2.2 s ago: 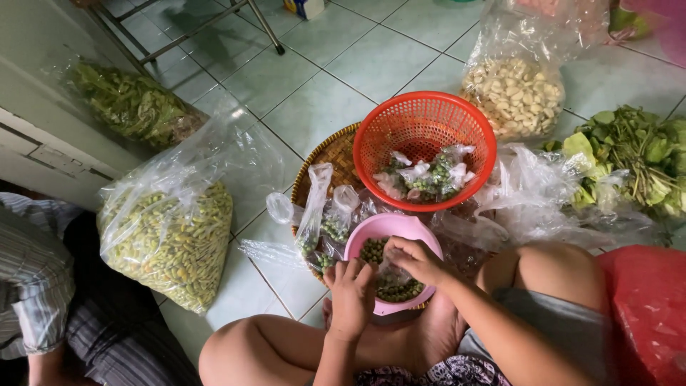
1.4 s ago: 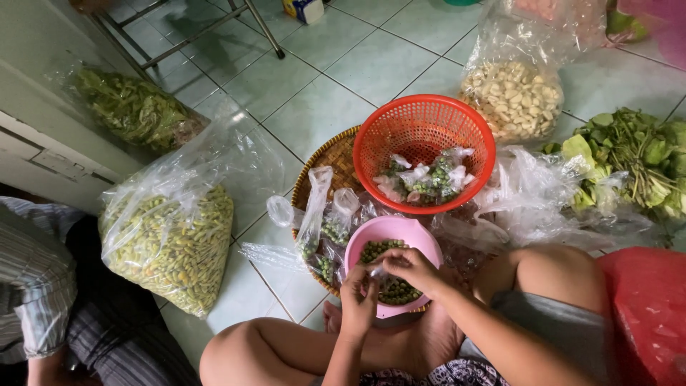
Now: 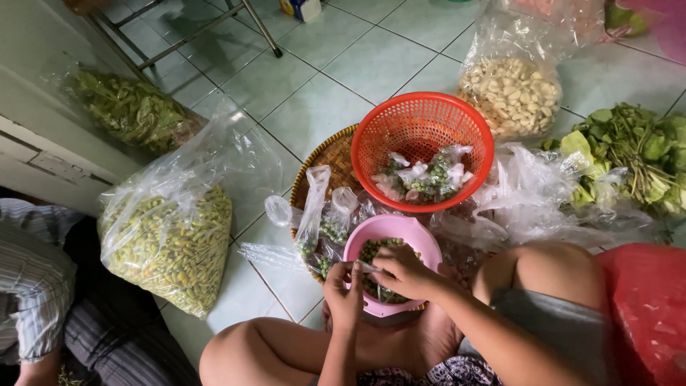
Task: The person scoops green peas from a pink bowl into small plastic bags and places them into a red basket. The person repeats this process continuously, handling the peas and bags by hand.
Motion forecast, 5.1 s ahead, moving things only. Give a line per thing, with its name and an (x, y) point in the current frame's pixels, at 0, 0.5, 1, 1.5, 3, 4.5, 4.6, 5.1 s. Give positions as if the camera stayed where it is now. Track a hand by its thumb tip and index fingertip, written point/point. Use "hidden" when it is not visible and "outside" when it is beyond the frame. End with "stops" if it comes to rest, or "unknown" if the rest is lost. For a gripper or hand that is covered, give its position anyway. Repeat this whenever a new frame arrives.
small clear bag of peas: (374, 282) (431, 189) stops
small clear bag of peas: (314, 263) (314, 263) (297, 226) (370, 279) (378, 281) (377, 270) stops
left hand: (357, 264)/(360, 272) (276, 253)/(282, 271) (315, 244)/(322, 242) (353, 282)/(366, 270) (367, 283)/(365, 276) (370, 270)/(363, 269) (366, 271)/(361, 263) (376, 270)/(370, 260)
right hand: (373, 274)/(387, 275) (445, 196)/(447, 190) (387, 239)/(388, 222) (391, 279)/(403, 287) (383, 279)/(378, 276) (380, 266)/(368, 251) (376, 266)/(373, 247) (375, 261)/(374, 254)

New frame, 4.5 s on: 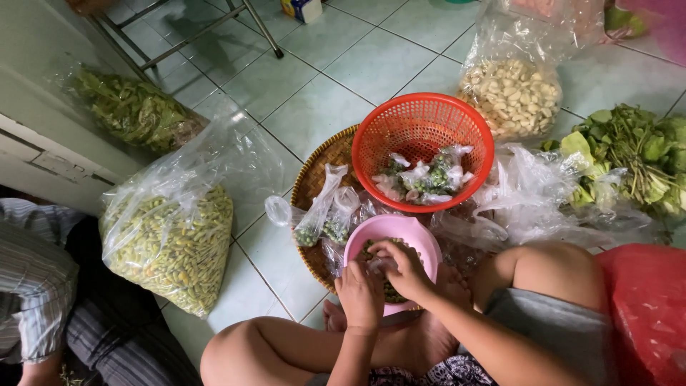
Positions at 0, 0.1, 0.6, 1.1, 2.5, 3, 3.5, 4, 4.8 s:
small clear bag of peas: (378, 270) (376, 269) (376, 272) (382, 296) (429, 183) stops
small clear bag of peas: (340, 220) (340, 220) (340, 220) (340, 220) (340, 220) (340, 220) (359, 222) (395, 318) (408, 279)
left hand: (371, 271)/(364, 269) (367, 272)/(362, 264) (378, 271)/(372, 261) (371, 272)/(372, 276) (351, 231)/(343, 205) (340, 238)/(344, 206) (345, 248)/(350, 241) (411, 316)/(410, 316) (382, 318)/(385, 325)
right hand: (381, 267)/(369, 251) (377, 266)/(374, 247) (376, 261)/(376, 254) (371, 277)/(373, 280) (430, 210)/(441, 186) (387, 250)/(382, 240) (374, 262)/(368, 236) (376, 286)/(370, 275) (451, 221)/(437, 206)

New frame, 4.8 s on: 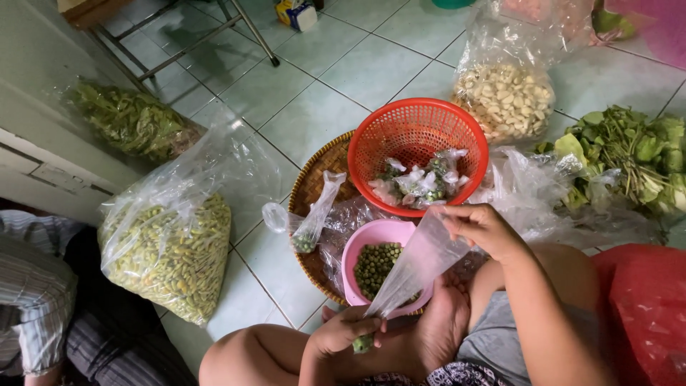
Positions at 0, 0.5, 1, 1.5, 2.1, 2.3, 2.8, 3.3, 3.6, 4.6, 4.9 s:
small clear bag of peas: (402, 281) (378, 300) (385, 267) (366, 269) (386, 291) (390, 283) (373, 283) (370, 276) (371, 281) (410, 247) (419, 158)
left hand: (381, 321)/(383, 328) (380, 303)/(375, 308) (355, 268)/(377, 276) (372, 274)/(368, 281) (369, 289)/(373, 287) (375, 293)/(387, 290) (376, 279)/(378, 275) (367, 283)/(359, 274) (362, 277)/(362, 275) (346, 245)/(335, 242) (343, 239)/(332, 223)
right hand: (446, 223)/(432, 209) (386, 305)/(367, 282) (380, 279)/(389, 288) (392, 283)/(395, 285) (379, 269)/(379, 270) (385, 274)/(384, 269) (369, 283)/(366, 275) (372, 275)/(369, 271) (373, 280)/(363, 268) (407, 234)/(407, 231) (419, 181)/(423, 160)

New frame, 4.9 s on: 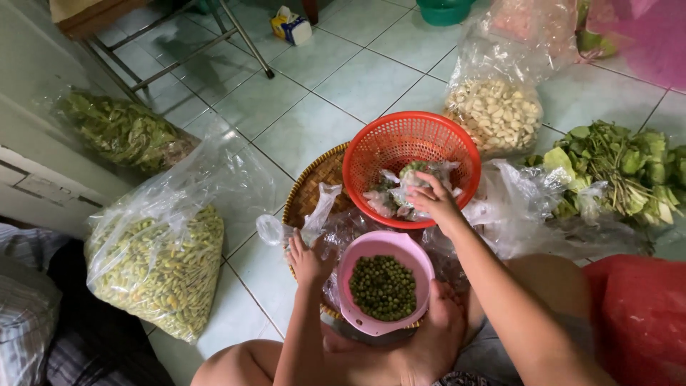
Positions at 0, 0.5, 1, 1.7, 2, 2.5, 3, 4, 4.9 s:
small clear bag of peas: (314, 223) (350, 225) (398, 284) (387, 278) (365, 294) (341, 274) (379, 301) (365, 293) (370, 305)
left hand: (337, 251)/(326, 235) (343, 259)/(345, 259) (386, 314)/(391, 334) (374, 303)/(375, 312) (349, 283)/(350, 304) (340, 286)/(350, 288) (367, 300)/(367, 297) (356, 289)/(355, 286) (349, 289)/(351, 292)
right hand: (412, 193)/(416, 172) (369, 269)/(364, 234) (415, 218)/(411, 236) (374, 298)/(357, 266) (365, 289)/(376, 297) (374, 288)/(374, 287) (369, 280)/(367, 280) (366, 295)/(354, 280) (359, 291)/(366, 296)

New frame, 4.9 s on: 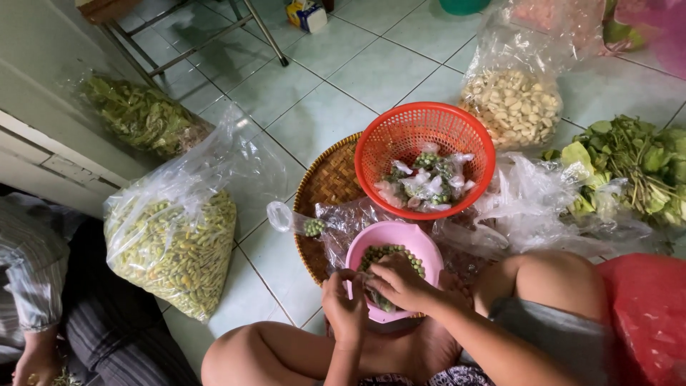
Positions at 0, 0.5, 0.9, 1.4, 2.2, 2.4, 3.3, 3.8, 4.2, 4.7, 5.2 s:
small clear bag of peas: (377, 293) (423, 188) (423, 188) (423, 188) hidden hidden hidden hidden hidden hidden hidden
small clear bag of peas: (296, 222) (295, 223) (330, 233) (388, 284) (397, 282) (391, 266) (381, 300) (378, 274) (350, 272) (389, 284) (383, 284)
left hand: (357, 277)/(359, 280) (321, 236)/(301, 221) (330, 255)/(337, 242) (404, 289)/(399, 267) (375, 313)/(374, 319) (367, 301)/(361, 311) (377, 311)/(371, 313) (364, 277)/(381, 274) (357, 272)/(363, 268) (371, 291)/(372, 286) (384, 288)/(389, 280)
right hand: (367, 279)/(374, 284) (425, 218)/(440, 187) (371, 271)/(372, 232) (382, 264)/(380, 254) (443, 240)/(441, 235) (449, 226)/(435, 222) (394, 295)/(398, 300) (375, 296)/(375, 293) (386, 281)/(384, 282) (382, 269)/(380, 272) (381, 270)/(381, 268)

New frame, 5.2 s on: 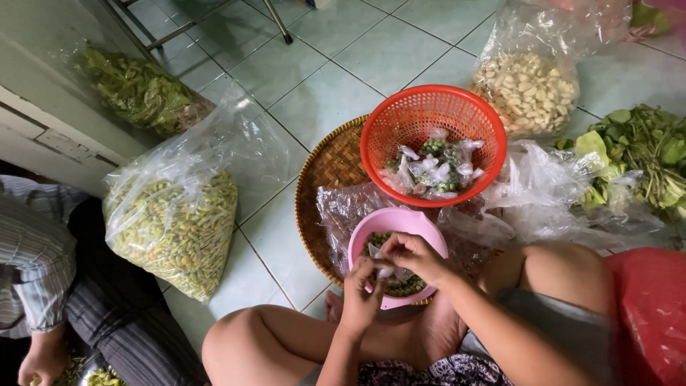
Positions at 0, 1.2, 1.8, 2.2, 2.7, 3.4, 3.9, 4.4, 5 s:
small clear bag of peas: (387, 272) (383, 267) (397, 273) (418, 172) stops
empty small clear plastic bag: hidden hidden hidden (454, 222) (417, 222) (360, 259) (337, 255) (366, 232) (358, 257)
left hand: (387, 276)/(392, 269) (379, 266)/(377, 257) (367, 261)/(371, 264) (370, 266)/(371, 262) (381, 270)/(367, 247) (314, 256)/(321, 265) (267, 264)/(273, 265) (370, 263)/(368, 261) (381, 270)/(374, 262)
right hand: (385, 258)/(384, 256) (383, 257)/(379, 244) (392, 259)/(394, 262) (455, 213)/(457, 209) (435, 216)/(434, 212) (414, 264)/(407, 266) (404, 247)/(399, 244) (380, 272)/(371, 261) (388, 251)/(400, 251)

